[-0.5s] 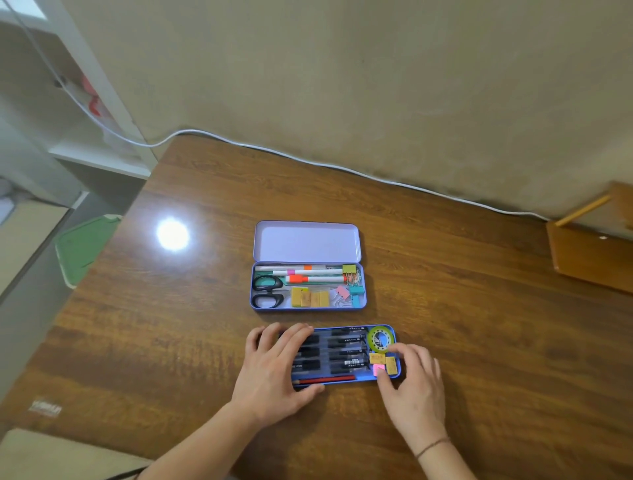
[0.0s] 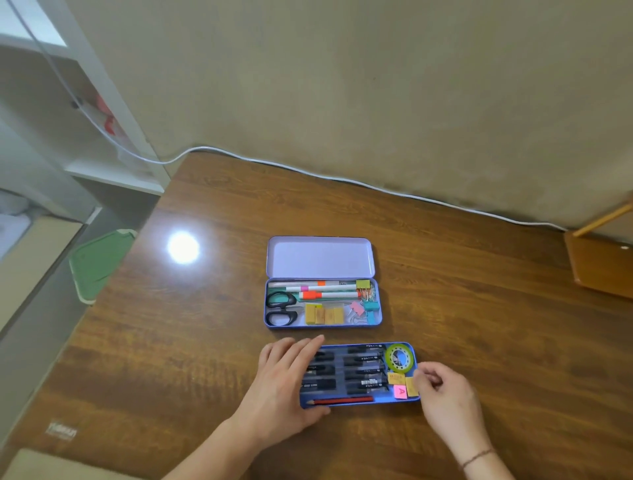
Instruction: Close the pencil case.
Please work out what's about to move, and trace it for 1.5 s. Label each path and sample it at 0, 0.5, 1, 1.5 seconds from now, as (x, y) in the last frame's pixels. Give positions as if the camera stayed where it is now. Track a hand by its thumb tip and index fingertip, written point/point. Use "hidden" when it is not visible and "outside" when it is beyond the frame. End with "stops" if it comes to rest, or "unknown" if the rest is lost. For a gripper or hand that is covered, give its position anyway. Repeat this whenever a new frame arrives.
blue pencil case tray with pens, tape and sticky notes: (354, 375) (326, 303) stops
left hand: (332, 415)/(323, 335) (298, 331)/(287, 260) (299, 328)/(284, 261) (267, 244)/(258, 243)
right hand: (417, 370)/(415, 365) (385, 304)/(380, 302) (382, 303)/(379, 302) (381, 247)/(380, 246)

